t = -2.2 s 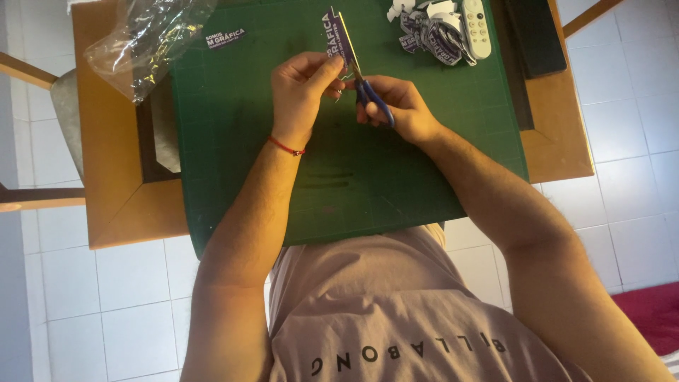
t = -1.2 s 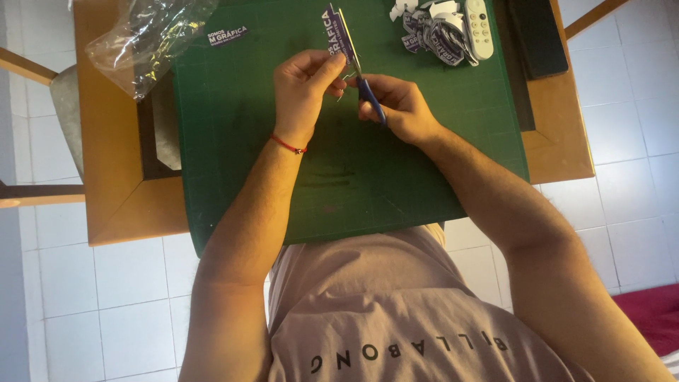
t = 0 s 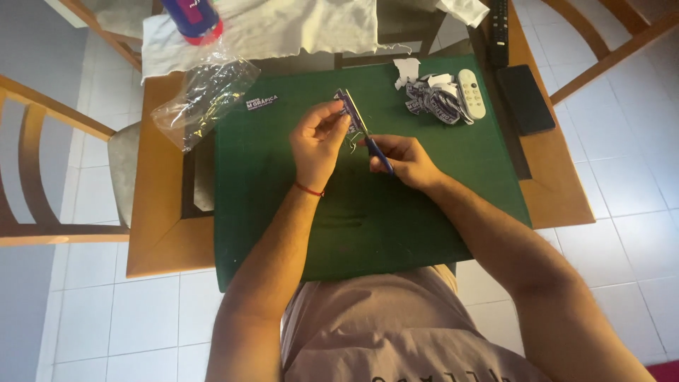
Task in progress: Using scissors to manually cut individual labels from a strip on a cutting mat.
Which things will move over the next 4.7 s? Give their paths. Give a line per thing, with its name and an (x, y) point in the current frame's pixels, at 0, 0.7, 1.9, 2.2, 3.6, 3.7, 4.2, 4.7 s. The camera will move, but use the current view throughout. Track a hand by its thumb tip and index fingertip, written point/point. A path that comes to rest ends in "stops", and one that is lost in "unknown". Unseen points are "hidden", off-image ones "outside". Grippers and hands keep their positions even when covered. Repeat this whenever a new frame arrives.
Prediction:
purple printed label: (346, 110) (351, 112) (362, 120) (362, 121) stops
left hand: (350, 118)/(343, 105) (352, 119)/(346, 106) (365, 126)/(360, 114) stops

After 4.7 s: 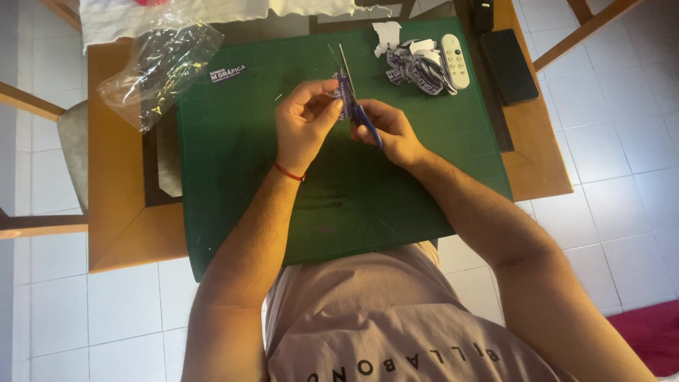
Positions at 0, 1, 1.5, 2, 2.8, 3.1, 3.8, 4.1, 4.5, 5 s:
blue-handled scissors: (355, 104) (359, 102) (363, 97) (366, 94) (365, 94) (362, 96) (359, 98) (356, 99) (356, 103) (357, 105)
purple printed label: (344, 97) (345, 94) (349, 87) (347, 82) (341, 78) (335, 76) (330, 74) (327, 75) (329, 86) (331, 88)
left hand: (344, 102)/(340, 86) (348, 101)/(335, 80) (365, 111)/(356, 107) (350, 102)/(347, 107) (336, 93)/(335, 98) (326, 88)/(325, 93) (315, 84)/(317, 92) (310, 85)/(317, 87) (329, 90)/(331, 95) (330, 92)/(333, 95)
right hand: (355, 129)/(346, 110) (357, 126)/(346, 110) (357, 121)/(348, 102) (364, 119)/(353, 97) (364, 120)/(352, 100) (362, 123)/(351, 103) (362, 126)/(350, 108) (359, 129)/(348, 110) stops

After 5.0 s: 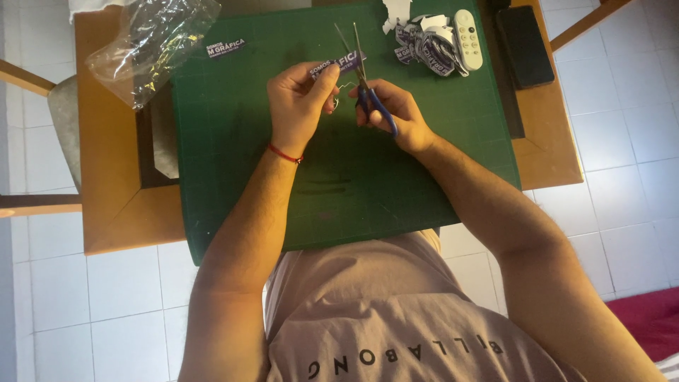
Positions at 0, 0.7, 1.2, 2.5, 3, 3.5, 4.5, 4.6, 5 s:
purple printed label: (336, 66) (335, 66) (343, 75) (337, 89) (350, 91) stops
left hand: (336, 70)/(338, 73) (335, 69)/(337, 75) (339, 73)/(340, 70) (338, 74)/(339, 80) stops

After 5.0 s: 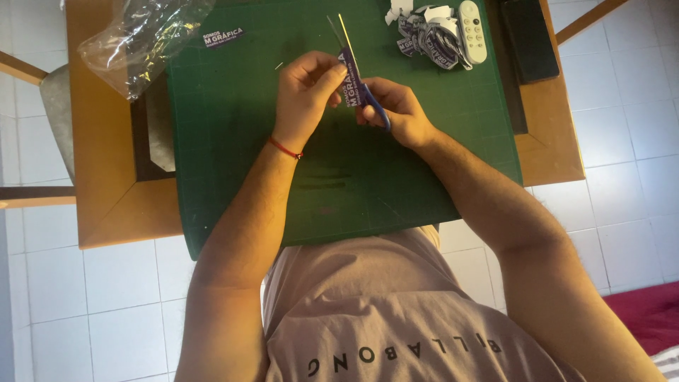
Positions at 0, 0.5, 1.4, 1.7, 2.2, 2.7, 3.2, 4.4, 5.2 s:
blue-handled scissors: (361, 81) (359, 83) (357, 82) (356, 83) (364, 76) (360, 78) (362, 89) (389, 84) (381, 89)
purple printed label: (351, 80) (352, 82) (348, 82) (346, 81) (331, 73) (242, 40) hidden (240, 57) (240, 57)
untrimmed purple label piece with white backing: (400, 7) (400, 7) (400, 7) (400, 7) (400, 7) (400, 7) (400, 7) hidden outside
left hand: (343, 69)/(344, 74) (338, 63)/(341, 69) (337, 63)/(338, 69) (335, 61)/(335, 69) (317, 53)/(320, 56) (225, 21)/(225, 13) (259, 26)/(237, 23) outside outside
right hand: (365, 111)/(350, 93) (363, 112)/(349, 94) (361, 114)/(348, 93) (359, 115)/(347, 92) (367, 103)/(353, 83) (367, 103)/(351, 88) (370, 120)/(353, 97) (399, 117)/(375, 93) (391, 123)/(366, 92)

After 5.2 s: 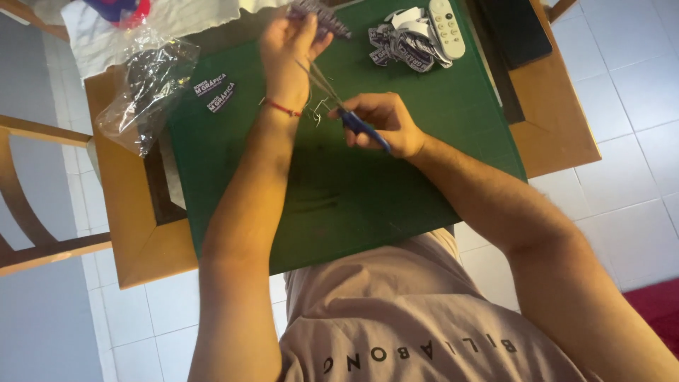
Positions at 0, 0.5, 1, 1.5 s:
blue-handled scissors: (344, 110) (344, 104) (343, 104) (327, 136)
untrimmed purple label piece with white backing: (319, 18) (213, 85) (236, 90) (236, 90)
left hand: (315, 17)/(314, 17) (207, 90)/(198, 82) (250, 112)/(220, 68) (258, 70)/(234, 46)
right hand: (357, 142)/(333, 115) (357, 136)/(337, 111) (356, 136)/(335, 110) (341, 171)/(322, 136)

